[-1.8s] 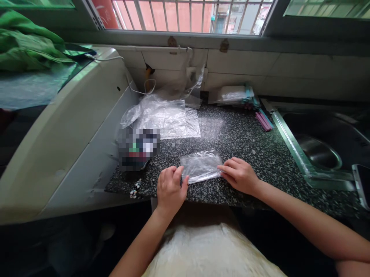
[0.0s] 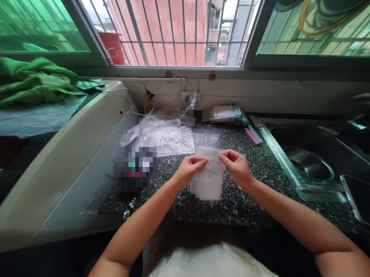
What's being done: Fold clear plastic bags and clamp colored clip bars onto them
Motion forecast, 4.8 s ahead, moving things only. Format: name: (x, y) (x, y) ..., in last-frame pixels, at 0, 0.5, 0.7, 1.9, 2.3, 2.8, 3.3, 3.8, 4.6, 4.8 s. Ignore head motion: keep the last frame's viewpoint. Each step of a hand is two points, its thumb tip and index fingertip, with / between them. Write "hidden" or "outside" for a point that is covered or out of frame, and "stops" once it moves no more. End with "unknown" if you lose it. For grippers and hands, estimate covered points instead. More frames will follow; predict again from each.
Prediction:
small folded clear plastic bag: (207, 175) (206, 179) (205, 179) (204, 175) (204, 183) (202, 183) (200, 190) (201, 190) (202, 186) (201, 184)
pink clip bar: (251, 136) (251, 136) (250, 134) (230, 137) (206, 159) (206, 163) (208, 166) (208, 165) (207, 162) (208, 162)
left hand: (208, 162)/(207, 165) (208, 165)/(208, 167) (208, 166)/(207, 169) (203, 160)/(204, 165) (204, 167)/(207, 165) (192, 151)/(208, 168) (197, 155)/(200, 172) (198, 155)/(202, 172) (195, 153)/(198, 167) (193, 152)/(196, 164)
right hand: (219, 156)/(221, 160) (225, 152)/(226, 154) (247, 138)/(247, 139) (234, 144)/(235, 145) (217, 164)/(216, 162) (218, 168)/(217, 167) (215, 173)/(218, 174) (216, 172)/(219, 174) (218, 166)/(220, 167) (222, 164)/(223, 165)

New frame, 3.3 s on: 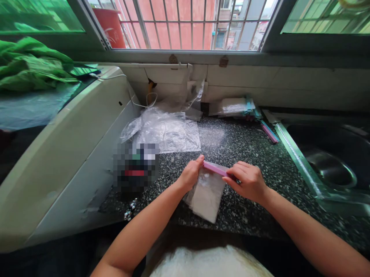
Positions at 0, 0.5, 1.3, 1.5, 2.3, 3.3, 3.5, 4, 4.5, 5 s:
small folded clear plastic bag: (206, 195) (208, 196) (209, 190) (208, 188) (203, 183) (204, 178) (205, 179) (210, 181) (208, 180) (207, 182)
pink clip bar: (216, 168) (217, 168) (216, 165) (217, 165) (228, 162) (230, 163) (238, 157) (235, 164) (231, 166) (230, 167)
left hand: (205, 155)/(207, 173) (205, 156)/(209, 173) (203, 153)/(205, 167) (199, 152)/(203, 164) (190, 147)/(194, 151) (207, 158)/(206, 160) (208, 161)/(206, 161) (213, 168)/(211, 166) (211, 164)/(211, 162) (210, 164)/(209, 164)
right hand: (224, 176)/(228, 177) (226, 175)/(228, 177) (229, 170)/(231, 170) (234, 168)/(235, 169) (238, 164)/(238, 162) (229, 165)/(229, 164) (237, 158)/(237, 157) (229, 166)/(230, 163) (228, 168)/(228, 166) (230, 170)/(226, 168)

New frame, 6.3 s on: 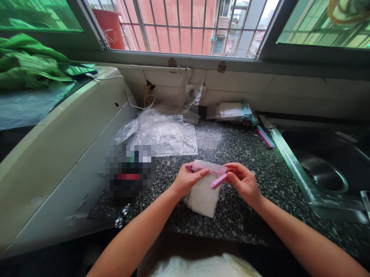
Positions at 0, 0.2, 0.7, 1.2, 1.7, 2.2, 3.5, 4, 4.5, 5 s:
small folded clear plastic bag: (205, 189) (206, 191) (210, 190) (209, 186) (207, 191) (207, 191) (203, 178) (203, 179) (212, 168) (229, 114)
pink clip bar: (216, 177) (212, 177) (212, 170) (213, 168) (213, 171) (214, 171) (207, 162) (209, 163) (216, 152) (240, 110)
left hand: (211, 171)/(206, 173) (213, 172)/(206, 174) (212, 174)/(209, 171) (207, 165)/(202, 168) (211, 168)/(204, 172) (210, 168)/(201, 174) (202, 162)/(201, 162) (204, 163)/(202, 163) (215, 167)/(211, 166) (220, 116)/(215, 108)
right hand: (227, 174)/(224, 168) (224, 171)/(224, 170) (226, 167)/(227, 171) (228, 166)/(228, 170) (220, 174)/(221, 176) (220, 174)/(222, 178) (214, 180)/(215, 179) (219, 174)/(220, 169) (228, 160)/(229, 159) (243, 116)/(247, 118)

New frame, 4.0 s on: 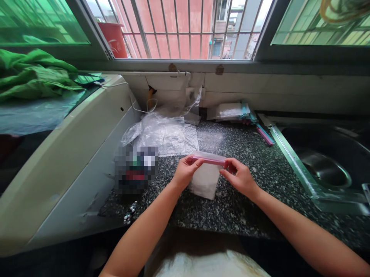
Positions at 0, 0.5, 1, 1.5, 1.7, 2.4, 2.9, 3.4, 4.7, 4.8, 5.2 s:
small folded clear plastic bag: (205, 176) (213, 165) (228, 114) (230, 113) (228, 111) stops
pink clip bar: (210, 161) (216, 150) (239, 109) stops
clear zip plastic bag: hidden hidden hidden hidden hidden (172, 133) (172, 133) (171, 133) (243, 179) (245, 196) (228, 199)
left hand: (205, 159)/(203, 161) (216, 164)/(213, 163) (220, 116)/(214, 108) (223, 121)/(221, 114) (221, 121)/(218, 115) (165, 125)/(166, 123) (171, 122)/(173, 118) (170, 116)/(172, 118) (188, 149)/(180, 152) (188, 157)/(179, 160) (199, 164)/(190, 166)
right hand: (220, 170)/(221, 166) (228, 157)/(229, 156) (242, 115)/(245, 117) (240, 109)/(243, 110) unknown

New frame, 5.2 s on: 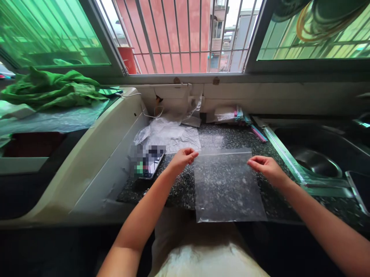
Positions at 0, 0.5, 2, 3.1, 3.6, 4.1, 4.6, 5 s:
clear zip plastic bag: (227, 185) (223, 189) (224, 200) (222, 200) (220, 198) (216, 203) (214, 197) (214, 200)
left hand: (201, 153)/(194, 157) (201, 156)/(195, 162) (202, 167)/(201, 169) (200, 167)/(200, 169) (198, 167)/(198, 170) (200, 166)/(200, 169) (198, 164)/(198, 167) (201, 164)/(200, 166)
right hand: (247, 162)/(249, 166) (227, 149)/(226, 147) (207, 164)/(209, 167) (208, 163)/(211, 166) (213, 161)/(216, 163) (207, 163)/(209, 165) (213, 155)/(215, 156) (210, 155)/(213, 157)

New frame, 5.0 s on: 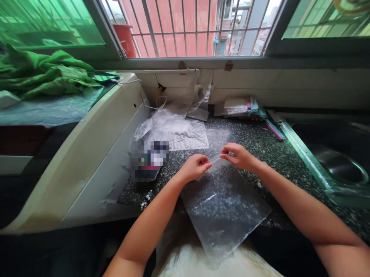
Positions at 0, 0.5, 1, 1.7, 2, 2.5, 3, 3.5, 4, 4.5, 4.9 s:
clear zip plastic bag: (224, 205) (219, 198) (222, 192) (218, 177) (217, 170) (222, 163) (226, 158) (225, 164) (228, 169) (227, 173) (226, 180)
left hand: (209, 165)/(208, 166) (206, 159)/(205, 161) (208, 160)/(204, 163) (197, 148)/(192, 153) (193, 146)/(190, 150) (197, 146)/(193, 149) (202, 156)/(198, 159) (197, 161)/(195, 161) (197, 174)/(200, 175) (195, 179)/(198, 179) (191, 185)/(195, 184)
right hand: (220, 154)/(223, 157) (215, 153)/(217, 154) (216, 153)/(217, 155) (239, 153)/(243, 154) (239, 150)/(241, 152) (242, 158)/(244, 160) (247, 152)/(248, 154) (245, 156)/(245, 155) (254, 164)/(248, 164) (267, 172)/(254, 171) (258, 180)/(250, 179)

